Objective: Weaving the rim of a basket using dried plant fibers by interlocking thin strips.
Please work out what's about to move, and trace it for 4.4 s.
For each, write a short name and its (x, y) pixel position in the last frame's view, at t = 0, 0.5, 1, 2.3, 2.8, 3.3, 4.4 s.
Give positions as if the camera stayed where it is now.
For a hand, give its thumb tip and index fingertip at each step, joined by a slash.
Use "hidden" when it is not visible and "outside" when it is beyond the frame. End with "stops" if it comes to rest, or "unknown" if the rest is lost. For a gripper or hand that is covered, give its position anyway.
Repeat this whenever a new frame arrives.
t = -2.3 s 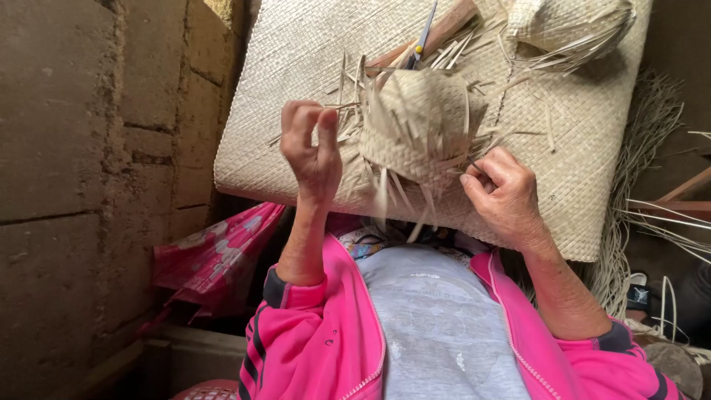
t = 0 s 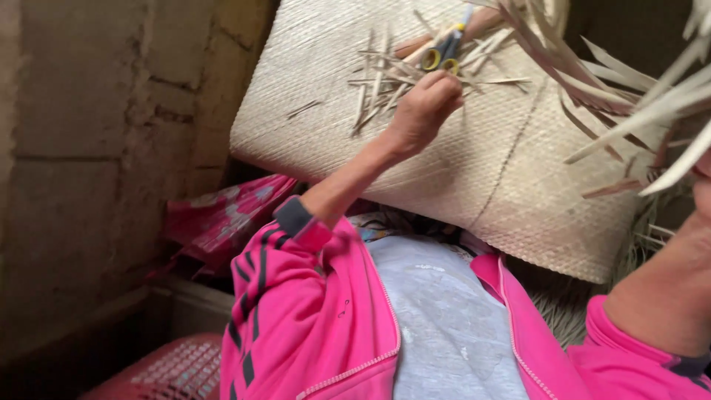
partly woven straw basket with braided rim: hidden hidden (644, 101) (669, 95) (509, 111) (497, 119) (491, 116)
thin metal weaving tool with wooden handle: hidden hidden (653, 211) (662, 201) (523, 191) (510, 196) (573, 238)
pile of dried fiber offcuts: (394, 78) (399, 73) (427, 74) (411, 78) stops
left hand: (463, 95)/(455, 100) (371, 75)/(341, 40) (434, 110)/(419, 24) (478, 215)/(489, 149) (443, 237)/(440, 233) (448, 140)/(465, 140) (454, 150)/(451, 139)

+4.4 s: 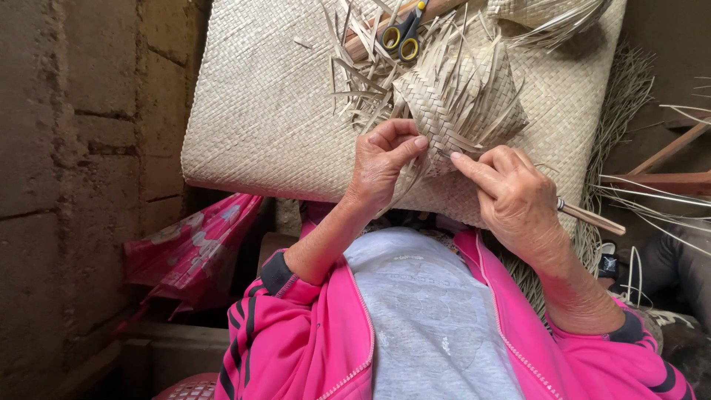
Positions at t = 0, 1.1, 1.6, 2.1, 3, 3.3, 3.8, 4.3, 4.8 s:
partly woven straw basket with braided rim: (458, 100) (469, 95) (470, 93) (459, 102) (459, 105) (459, 104) (453, 103) (454, 99) (471, 94)
thin metal weaving tool with wooden handle: (555, 202) (530, 197) (527, 195) (523, 196) (522, 196) (523, 195) (521, 203) stops
left hand: (428, 139)/(423, 129) (425, 154)/(432, 140) (433, 161)/(446, 144) (430, 158)/(427, 160) (430, 159)/(425, 156) (433, 155)/(426, 156) (419, 152)/(412, 144) (415, 161)/(413, 153) (409, 134)/(412, 120)
right hand: (481, 174)/(455, 162) (469, 161)/(464, 156) (468, 158)/(464, 153) (456, 166)/(451, 162) (456, 169)/(451, 163) (455, 169)/(447, 162) (460, 177)/(436, 160) (455, 176)/(429, 153) (448, 174)/(430, 142)

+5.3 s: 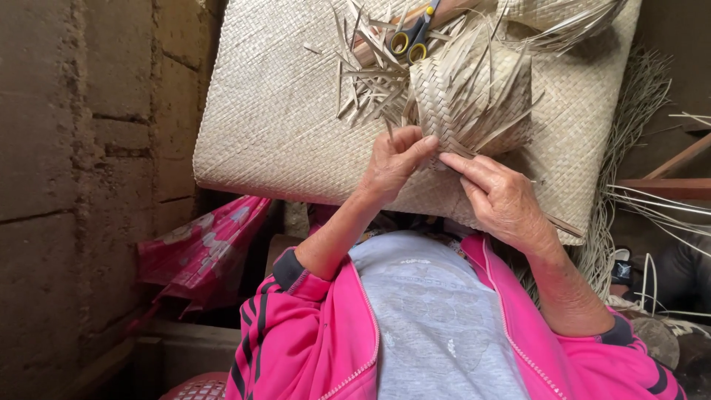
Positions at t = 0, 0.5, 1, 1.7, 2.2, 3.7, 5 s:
partly woven straw basket with braided rim: (471, 96) (470, 102) (478, 102) (482, 104) (480, 108) stops
thin metal weaving tool with wooden handle: (529, 210) (567, 218) (558, 216) (548, 202) stops
left hand: (438, 138)/(434, 152) (448, 143)/(444, 155) (441, 143)/(442, 156) (435, 184)/(434, 137) (443, 181)/(445, 178) (441, 164)/(438, 160) (450, 171)/(442, 152)
right hand: (461, 177)/(439, 154) (492, 183)/(465, 166) (485, 180)/(461, 166) (476, 168)/(471, 165) (473, 172)/(466, 171) (474, 174)/(470, 170) (472, 176)/(463, 174)

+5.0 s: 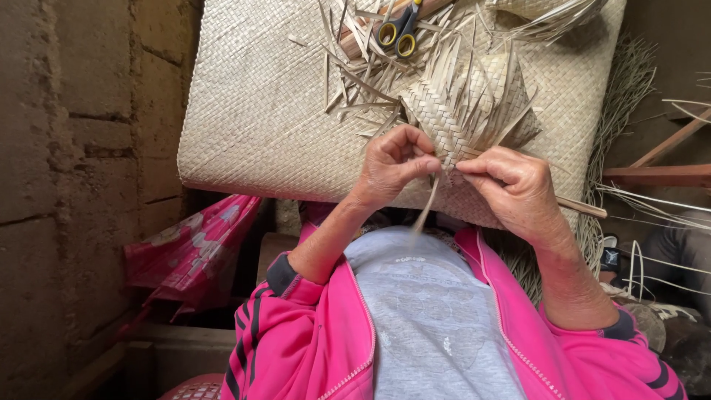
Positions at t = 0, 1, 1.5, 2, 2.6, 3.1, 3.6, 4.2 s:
partly woven straw basket with braided rim: (468, 104) (452, 99) (460, 99) (466, 102) (455, 101) (455, 100) (459, 102) (457, 106)
thin metal weaving tool with wooden handle: (540, 196) (522, 212) (552, 228) (569, 227) (555, 208) (564, 210) (546, 204) (539, 198)
left hand: (442, 165)/(433, 147) (433, 161)/(428, 172) (430, 146)/(430, 153) (441, 158)/(440, 133) (422, 130)/(421, 153) (427, 129)/(421, 154) (430, 140)/(425, 159) (406, 177)/(411, 169)
right hand: (464, 171)/(455, 168) (462, 175)/(437, 151) (496, 199)/(460, 170) (499, 186)/(478, 159) (481, 173)/(463, 156) (493, 176)/(463, 162) (477, 169)/(455, 159) (470, 161)/(461, 160)

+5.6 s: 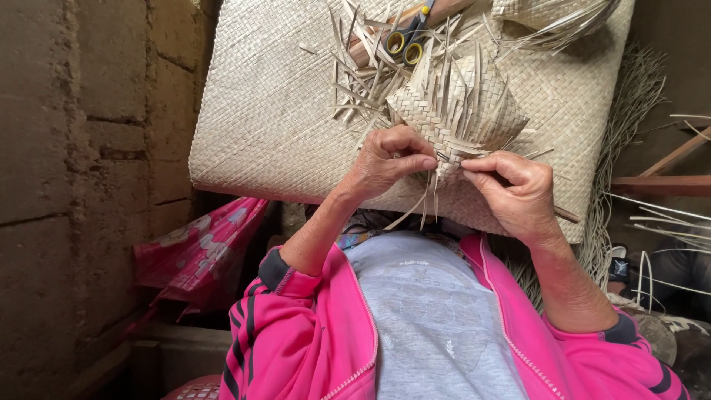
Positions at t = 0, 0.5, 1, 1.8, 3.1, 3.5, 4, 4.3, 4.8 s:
thin metal weaving tool with wooden handle: (524, 198) (530, 196) (533, 201) (529, 215) (553, 207) (561, 216) (545, 217) (543, 211) (532, 206)
left hand: (439, 164)/(435, 155) (440, 166)/(436, 157) (438, 163)/(432, 142) (444, 156)/(428, 166) (425, 142)/(428, 162) (431, 147)/(434, 158) (430, 151)/(432, 160) stops
right hand: (465, 169)/(464, 165) (462, 172)/(462, 169) (465, 170)/(453, 161) (480, 182)/(451, 160) (477, 178)/(452, 164) (483, 188)/(452, 170) (474, 184)/(451, 172) (473, 181)/(451, 170) (463, 173)/(458, 169)

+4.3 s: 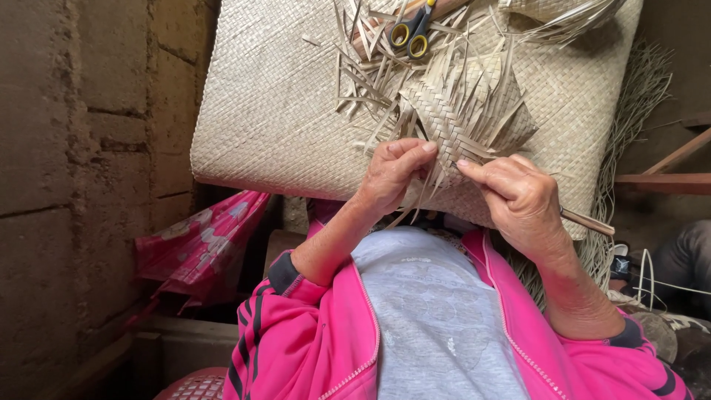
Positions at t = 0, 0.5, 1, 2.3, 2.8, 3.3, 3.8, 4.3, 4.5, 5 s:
thin metal weaving tool with wooden handle: (549, 207) (538, 201) (537, 203) (534, 201) (535, 201) (533, 213) (524, 221) (546, 233) (555, 240) (571, 241)
left hand: (436, 146)/(440, 153) (434, 148)/(446, 160) (440, 168)/(450, 153) (428, 160)/(428, 160) (436, 158)/(432, 152) (423, 149)/(424, 137) (436, 163)/(433, 163) (438, 155)/(435, 160) (439, 146)/(436, 151) (451, 165)/(444, 142)
right hand: (478, 176)/(456, 165) (468, 168)/(463, 163) (466, 168)/(463, 164) (464, 172)/(462, 165) (462, 177)/(459, 171) (465, 179)/(441, 162) (460, 179)/(438, 157) (490, 196)/(459, 173) (500, 206)/(468, 179) (509, 195)/(493, 172)

